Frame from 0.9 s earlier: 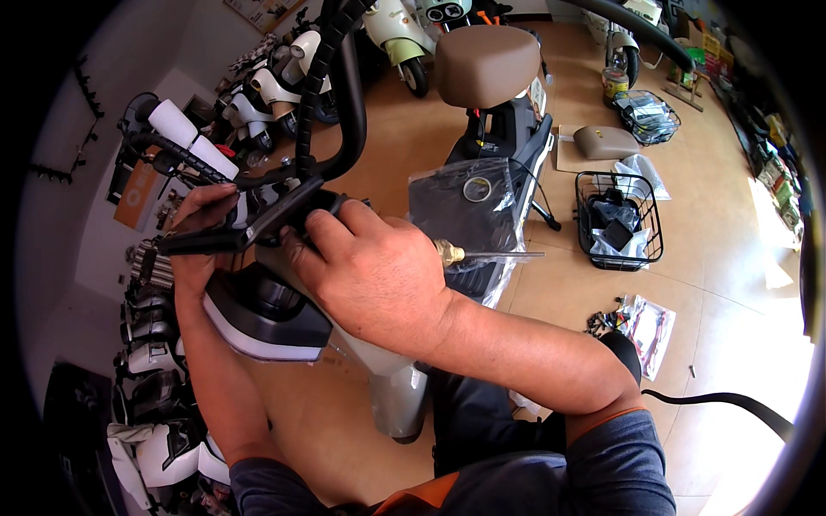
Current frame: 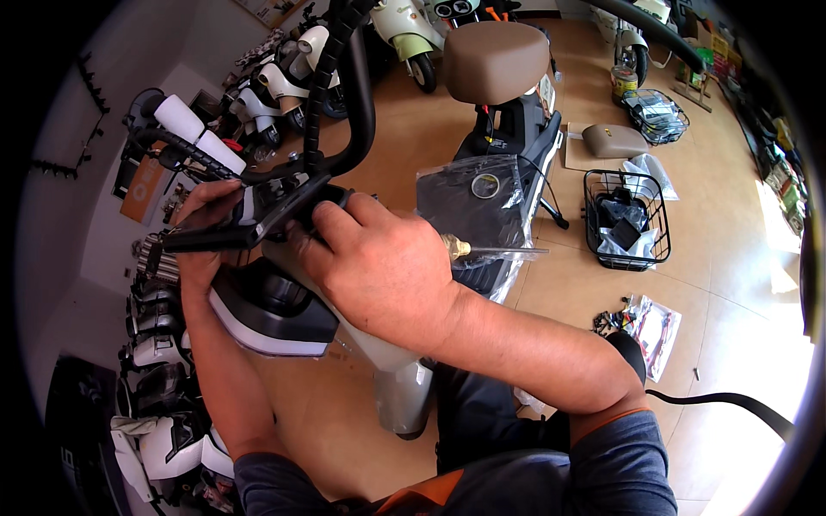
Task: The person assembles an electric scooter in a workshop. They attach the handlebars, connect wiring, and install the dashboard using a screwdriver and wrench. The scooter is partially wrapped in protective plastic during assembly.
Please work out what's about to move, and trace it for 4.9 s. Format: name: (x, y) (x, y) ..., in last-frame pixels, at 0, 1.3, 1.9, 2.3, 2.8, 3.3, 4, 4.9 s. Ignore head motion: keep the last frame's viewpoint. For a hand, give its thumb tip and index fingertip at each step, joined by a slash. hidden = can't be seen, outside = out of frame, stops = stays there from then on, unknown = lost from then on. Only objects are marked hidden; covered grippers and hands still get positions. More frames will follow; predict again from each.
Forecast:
yellow-handled screwdriver: (457, 248) hidden (373, 336) (253, 421) (239, 376) (237, 359) (235, 360) (229, 360)
black dashboard display: (243, 219) (256, 202) (279, 187) (265, 197) stops
left hand: (241, 224)/(234, 188) (249, 211)/(250, 171) (257, 206)/(260, 166) (255, 206)/(256, 169) (252, 208)/(252, 167) (252, 204)/(253, 167) (252, 207)/(253, 167) (251, 212)/(251, 168)
right hand: (330, 265)/(323, 247) (331, 240)/(315, 226) (302, 398)/(274, 400) outside outside/(223, 496) (210, 510)/(218, 483) stops

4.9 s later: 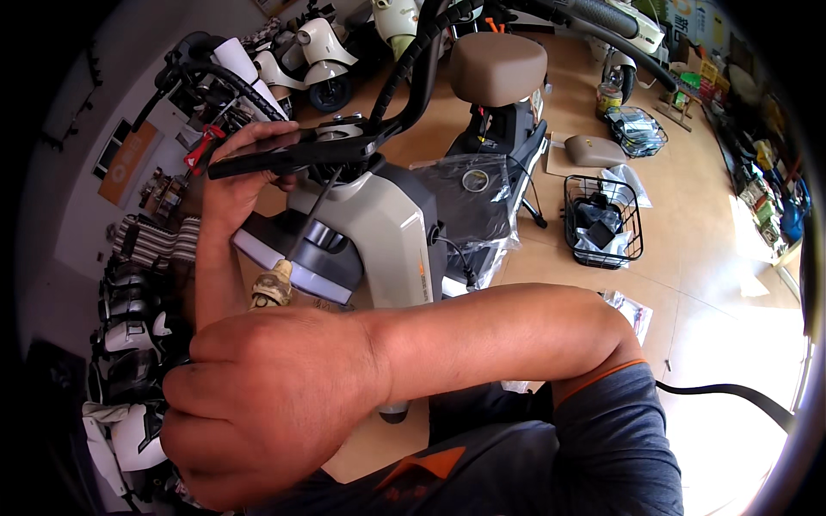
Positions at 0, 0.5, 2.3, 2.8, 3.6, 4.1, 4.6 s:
yellow-handled screwdriver: (272, 286) (264, 283) (244, 269) (246, 291) (269, 262) (264, 263) (246, 277)
left hand: (285, 165)/(287, 126) (277, 165)/(282, 131) (270, 165)/(274, 128) (258, 178)/(273, 122) (278, 166)/(289, 122) (264, 177)/(281, 122) (213, 167)/(257, 124)
right hand: (226, 467)/(241, 434) (243, 431)/(222, 421) (206, 428)/(204, 395) (233, 429)/(235, 409) (209, 413)/(217, 398) (222, 422)/(217, 404) (223, 428)/(214, 413)

